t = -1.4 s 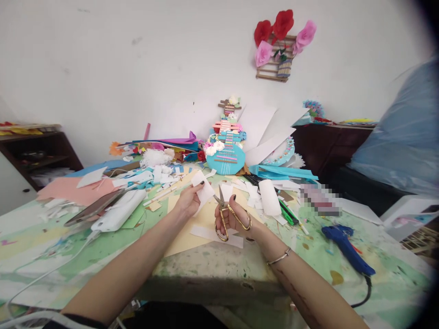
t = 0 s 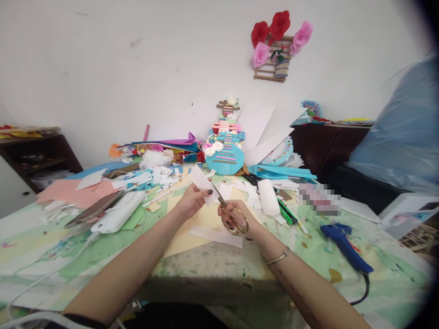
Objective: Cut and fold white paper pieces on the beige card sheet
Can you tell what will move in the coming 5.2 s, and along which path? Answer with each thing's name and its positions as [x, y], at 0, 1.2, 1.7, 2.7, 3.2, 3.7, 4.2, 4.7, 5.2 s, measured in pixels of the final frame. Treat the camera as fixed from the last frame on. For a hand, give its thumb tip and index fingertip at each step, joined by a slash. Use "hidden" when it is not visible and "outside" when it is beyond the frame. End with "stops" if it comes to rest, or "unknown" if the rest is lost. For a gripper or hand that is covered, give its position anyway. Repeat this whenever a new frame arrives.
gold-handled scissors: [226, 209] [227, 212] [227, 212] [230, 210] [230, 210] [231, 208] [230, 208] [255, 195] [253, 195]
white paper piece: [204, 185] [209, 191] [209, 191] [215, 201] [216, 201] [219, 206] [219, 206] [214, 198] [226, 191]
left hand: [212, 191]/[210, 181] [219, 201]/[220, 191] [217, 200]/[219, 191] [217, 195]/[219, 194] [217, 196]/[220, 195] [221, 201]/[224, 199] [222, 202]/[224, 199] [217, 192]/[217, 188] [222, 186]/[218, 179]
right hand: [227, 204]/[220, 215] [229, 203]/[223, 204] [233, 201]/[224, 204] [231, 200]/[223, 204] [231, 198]/[224, 203] [231, 199]/[225, 202] [230, 203]/[227, 201] [263, 179]/[252, 191] [261, 180]/[254, 193]

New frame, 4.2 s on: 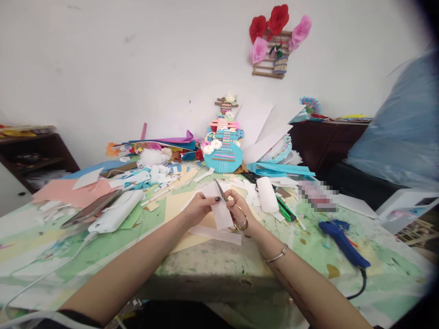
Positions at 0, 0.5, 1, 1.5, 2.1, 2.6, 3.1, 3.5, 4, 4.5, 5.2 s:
gold-handled scissors: [229, 206] [254, 193] [252, 193] [241, 200] [227, 209] [225, 213] [224, 213] [227, 208] stops
white paper piece: [217, 204] [213, 196] [225, 189] [225, 189] [225, 189] [225, 189] [225, 189] [225, 189] hidden hidden hidden
white paper piece: hidden [198, 205] [198, 205] [200, 200] [194, 180] [194, 184] [199, 185] [205, 184] stops
left hand: [220, 200]/[222, 198] [216, 190]/[216, 186] [220, 184]/[217, 177] [203, 203]/[196, 196] [200, 178]/[200, 176] [198, 178]/[202, 176] [204, 181]/[208, 180] [209, 185]/[209, 181] [209, 185]/[210, 183] [211, 186]/[212, 178] [207, 181]/[209, 174]
right hand: [228, 201]/[226, 199] [261, 176]/[251, 189] [260, 177]/[253, 191] unknown

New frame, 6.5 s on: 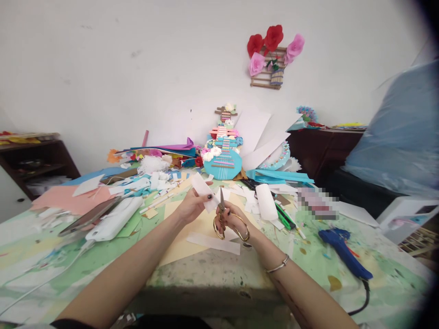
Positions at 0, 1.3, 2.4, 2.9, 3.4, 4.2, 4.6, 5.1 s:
white paper piece: [204, 191] [209, 194] [209, 200] [210, 201] [210, 200] [210, 199] stops
left hand: [212, 196]/[212, 182] [218, 203]/[217, 188] [209, 191]/[209, 183] [210, 192]/[210, 184] [213, 195]/[214, 187] [214, 195]/[214, 188] [216, 198]/[217, 190] [220, 202]/[221, 197]
right hand: [226, 209]/[218, 212] [227, 206]/[222, 208] [227, 208]/[223, 208] [226, 208]/[221, 207] [228, 210]/[220, 208] [219, 212]/[224, 205] [229, 209]/[223, 205] [225, 208]/[226, 202]

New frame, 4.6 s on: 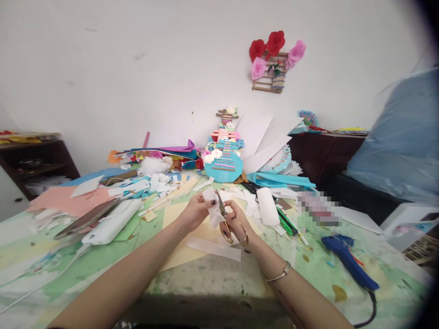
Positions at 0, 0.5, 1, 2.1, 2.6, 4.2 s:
gold-handled scissors: [226, 219] [228, 217] [227, 216] [247, 204] [243, 206] [249, 208]
white paper piece: [213, 204] [214, 202] [213, 201] [204, 199] [217, 194] [223, 201]
left hand: [216, 202]/[217, 193] [221, 206]/[222, 200] [221, 207]/[222, 200] [207, 195]/[205, 189] [224, 192]/[221, 187] [225, 204]/[228, 195]
right hand: [230, 214]/[223, 209] [226, 213]/[226, 206] [225, 213]/[228, 205] [240, 197]/[244, 197] [245, 210]/[243, 206] [252, 210]/[250, 211]

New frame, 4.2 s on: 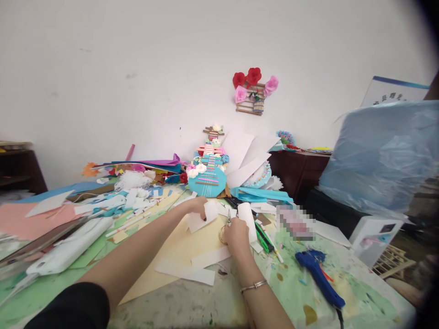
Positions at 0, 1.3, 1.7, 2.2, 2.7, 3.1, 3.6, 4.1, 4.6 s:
white paper piece: [203, 217] [194, 233] [195, 229] stops
white paper piece: [203, 217] [197, 232] [197, 228] stops
left hand: [205, 220]/[208, 210] [187, 231]/[191, 217] [186, 230]/[189, 218] [190, 229]/[193, 224] [190, 230]/[194, 221] [191, 227]/[193, 223] [190, 233]/[193, 232] [194, 236]/[193, 233] [193, 235]/[185, 239]
right hand: [230, 225]/[229, 227] [204, 232]/[203, 214] [206, 229]/[206, 216] [208, 229]/[203, 220] [209, 230]/[206, 215] [209, 229]/[206, 215] [205, 230]/[203, 223] [205, 221]/[210, 220] [209, 217]/[213, 216]

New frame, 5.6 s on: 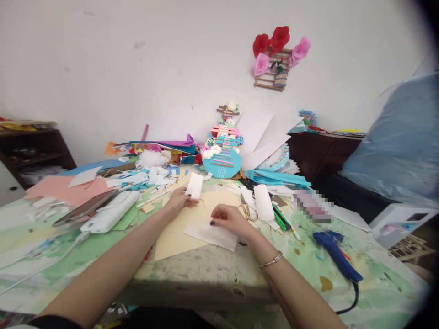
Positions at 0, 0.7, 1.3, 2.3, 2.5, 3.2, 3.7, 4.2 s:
white paper piece: [195, 186] [194, 188] [192, 188] [190, 190] [194, 187] [191, 191] [191, 191] [187, 196]
long white paper strip: [209, 238] [261, 200] [231, 202] hidden hidden hidden hidden hidden
short white paper strip: [221, 230] [261, 200] [231, 202] hidden hidden hidden hidden hidden
left hand: [193, 198]/[194, 189] [194, 196]/[188, 187] [198, 191]/[193, 182] [166, 177]/[170, 171] [194, 197]/[196, 189] [184, 201]/[189, 192] [191, 193]/[189, 187] [196, 192]/[191, 186]
right hand: [212, 223]/[215, 218] [251, 196]/[244, 196] [234, 196]/[230, 197] [220, 209]/[219, 203] [209, 215]/[205, 206] [206, 209]/[195, 203] [221, 205]/[218, 207] [223, 200]/[222, 199]

